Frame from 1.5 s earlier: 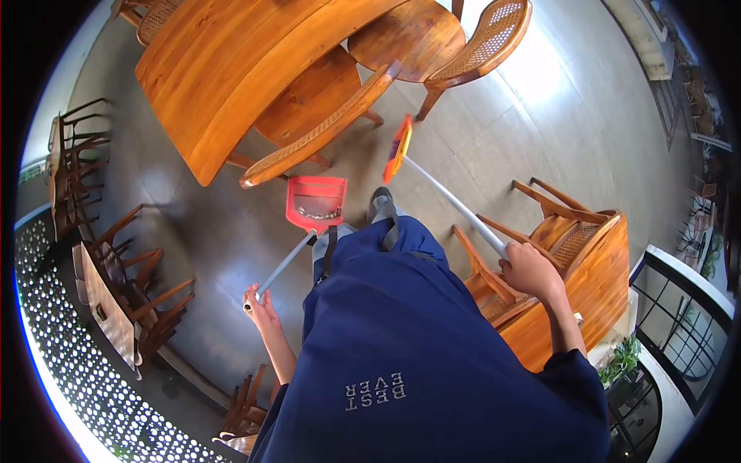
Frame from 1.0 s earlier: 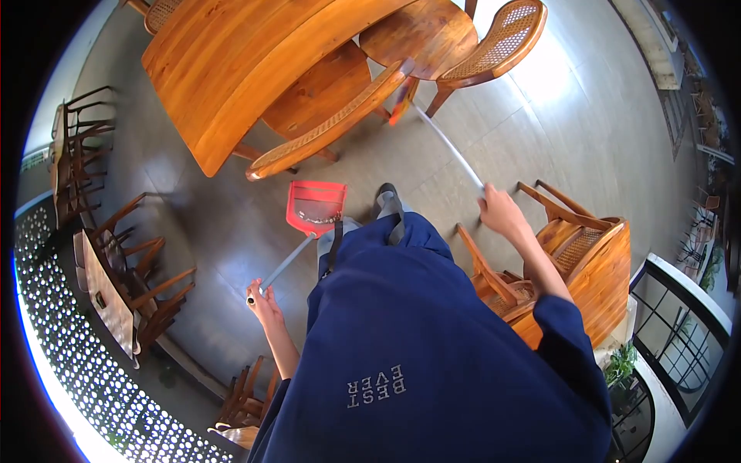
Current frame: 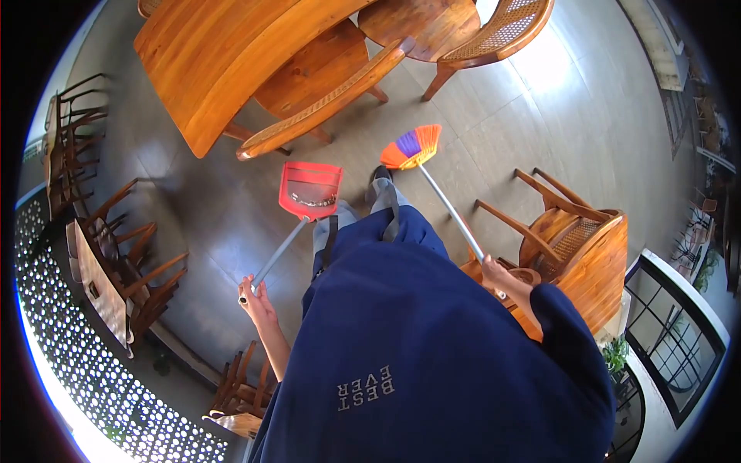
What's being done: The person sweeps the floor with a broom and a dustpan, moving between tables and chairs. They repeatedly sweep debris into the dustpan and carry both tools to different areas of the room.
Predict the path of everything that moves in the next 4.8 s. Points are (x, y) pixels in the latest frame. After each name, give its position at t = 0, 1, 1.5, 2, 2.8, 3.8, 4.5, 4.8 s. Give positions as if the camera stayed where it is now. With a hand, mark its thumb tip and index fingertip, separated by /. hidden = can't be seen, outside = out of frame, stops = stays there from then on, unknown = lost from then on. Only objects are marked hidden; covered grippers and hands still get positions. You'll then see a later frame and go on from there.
orange and purple broom with gray handle: (416, 155) (424, 166) (373, 213) (384, 212) (367, 216) (329, 225) (278, 233) (276, 241)
red long-handled dustpan: (310, 191) (285, 223) (242, 262) (250, 254) (272, 234) (248, 236) stops
left hand: (243, 279)/(248, 279) (228, 282)/(233, 285) (222, 282)/(225, 285) (232, 265)/(231, 267) (253, 247)/(251, 241) (234, 238)/(231, 232) (245, 234)/(242, 226) (250, 237)/(247, 228)
right hand: (486, 273)/(487, 261) (447, 243)/(448, 242) (430, 296)/(438, 297) (396, 266)/(401, 261) (384, 281)/(390, 280) (354, 293)/(362, 294) (338, 333)/(347, 324) (315, 310)/(324, 312)

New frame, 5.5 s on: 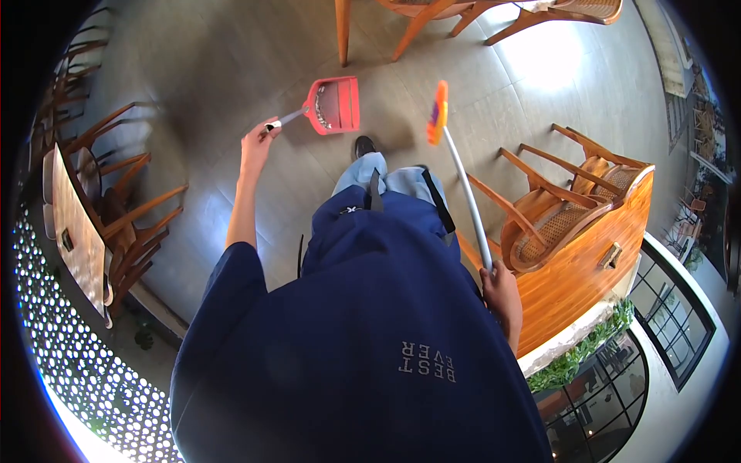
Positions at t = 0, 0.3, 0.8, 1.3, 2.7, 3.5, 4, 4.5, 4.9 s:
orange and purple broom with gray handle: (441, 118) (458, 146) (426, 161) (425, 183) (398, 192) (314, 192) (307, 193) (361, 186) (375, 171)
red long-handled dustpan: (332, 105) (318, 117) (320, 132) (320, 152) (304, 184) (296, 179) (299, 179) (281, 170) (206, 153)
left hand: (278, 128)/(275, 118) (287, 141)/(282, 132) (302, 128)/(298, 119) (285, 148)/(280, 140) (265, 184)/(265, 174) (277, 171)/(278, 162) (294, 180)/(290, 165) (220, 177)/(221, 173) (151, 186)/(154, 182)
right hand: (484, 269)/(490, 270) (469, 247)/(475, 254) (421, 238)/(424, 241) (420, 254)/(420, 259) (372, 261)/(375, 257) (354, 311)/(362, 310) (343, 296)/(349, 298) (362, 317)/(364, 320) (375, 290)/(380, 298)

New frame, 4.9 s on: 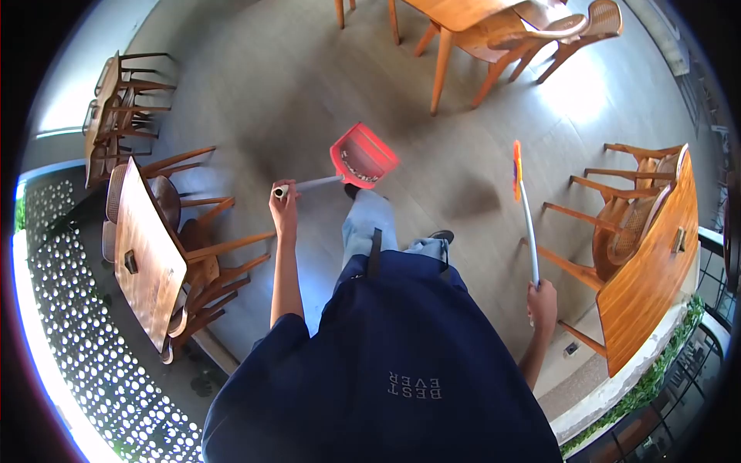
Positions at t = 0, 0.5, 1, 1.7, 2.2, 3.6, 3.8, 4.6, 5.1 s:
orange and purple broom with gray handle: (518, 175) (408, 138) (382, 121) (256, 133) (275, 105) (351, 33) (354, 33) (262, 48) (202, 67)
red long-handled dustpan: (362, 157) (274, 152) (268, 161) (261, 160) (260, 157) (244, 98) (236, 86) (228, 91) (219, 90)
left hand: (291, 185)/(293, 183) (247, 163)/(246, 162) (249, 172)/(246, 173) (247, 165)/(247, 164) (243, 168)/(243, 167) (199, 129)/(203, 132) (192, 120)/(196, 122) (212, 99)/(213, 103) (208, 93)/(211, 96)
right hand: (530, 283)/(533, 291) (434, 216)/(440, 224) (404, 179)/(411, 186) (309, 151)/(316, 155) (323, 154)/(336, 151) (381, 86)/(386, 90) (384, 88)/(388, 92) (278, 74)/(284, 77) (232, 71)/(235, 72)

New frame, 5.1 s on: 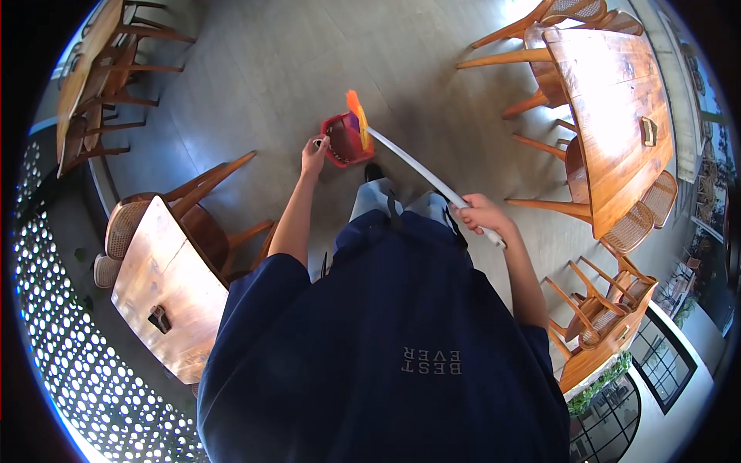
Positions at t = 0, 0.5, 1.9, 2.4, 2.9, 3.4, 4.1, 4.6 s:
orange and purple broom with gray handle: (362, 125) (403, 109) (347, 110) (448, 20) outside outside outside outside
red long-handled dustpan: (345, 141) (347, 141) (345, 137) (355, 109) (332, 43) (312, 4) outside outside
left hand: (327, 139)/(326, 139) (329, 139)/(325, 138) (332, 135)/(325, 138) (295, 124)/(296, 131) (276, 59)/(278, 67) (282, 12)/(279, 14) (287, 1)/(284, 1) outside
right hand: (457, 214)/(457, 214) (445, 214)/(447, 204) (455, 182)/(453, 181) (526, 115)/(527, 120) (543, 55)/(544, 61) (460, 38)/(463, 44) outside outside

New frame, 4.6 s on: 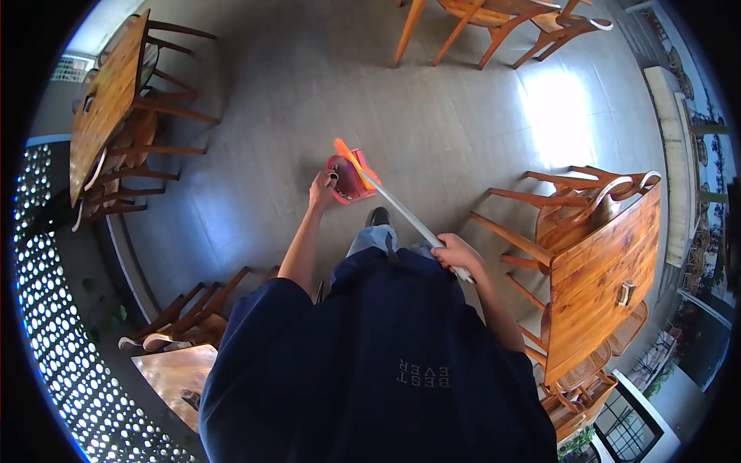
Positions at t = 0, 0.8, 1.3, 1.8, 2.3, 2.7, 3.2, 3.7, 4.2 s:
orange and purple broom with gray handle: (358, 167) (361, 172) (469, 132) (501, 107) (456, 75) (433, 45) (356, 66) (354, 0) outside
red long-handled dustpan: (350, 179) (349, 178) (356, 173) (364, 143) (380, 105) (376, 100) (350, 102) (281, 80) (261, 47)
left hand: (335, 180)/(332, 171) (332, 176)/(328, 169) (338, 174)/(333, 173) (324, 147)/(323, 149) (364, 111)/(357, 113) (357, 122)/(350, 117) (336, 115)/(331, 113) (256, 99)/(254, 98) (237, 70)/(235, 70)
right hand: (433, 252)/(435, 252) (440, 260)/(442, 262) (506, 271)/(506, 273) (497, 180)/(502, 183) (502, 159)/(505, 162) (517, 128)/(521, 133) (432, 134)/(435, 141) (386, 76)/(391, 82) (395, 13)/(401, 13)

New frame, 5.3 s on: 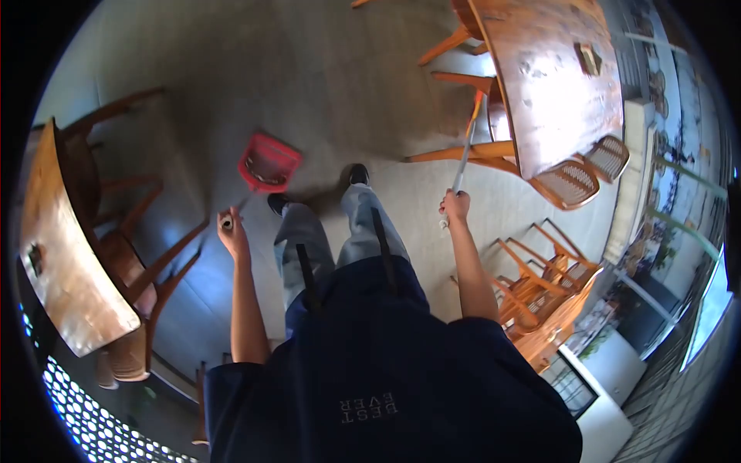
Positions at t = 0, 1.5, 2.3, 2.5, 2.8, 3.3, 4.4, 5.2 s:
orange and purple broom with gray handle: (475, 113) (423, 105) (368, 135) (391, 127) (346, 153) (302, 139) (313, 109) (191, 204)
red long-handled dustpan: (269, 163) (251, 156) (234, 182) (236, 183) (236, 186) (233, 188) (210, 214) (202, 214)
left hand: (232, 207)/(235, 215) (235, 184)/(229, 184) (225, 189)/(218, 181) (224, 193)/(218, 185) (225, 194)/(219, 185) (219, 199)/(212, 189) (179, 242)/(172, 234) (189, 221)/(183, 214)
right hand: (449, 192)/(448, 197) (471, 234)/(476, 223) (418, 266)/(424, 263) (412, 237)/(415, 234) (371, 244)/(374, 234) (410, 262)/(412, 248) (387, 257)/(395, 242) (312, 270)/(310, 260)

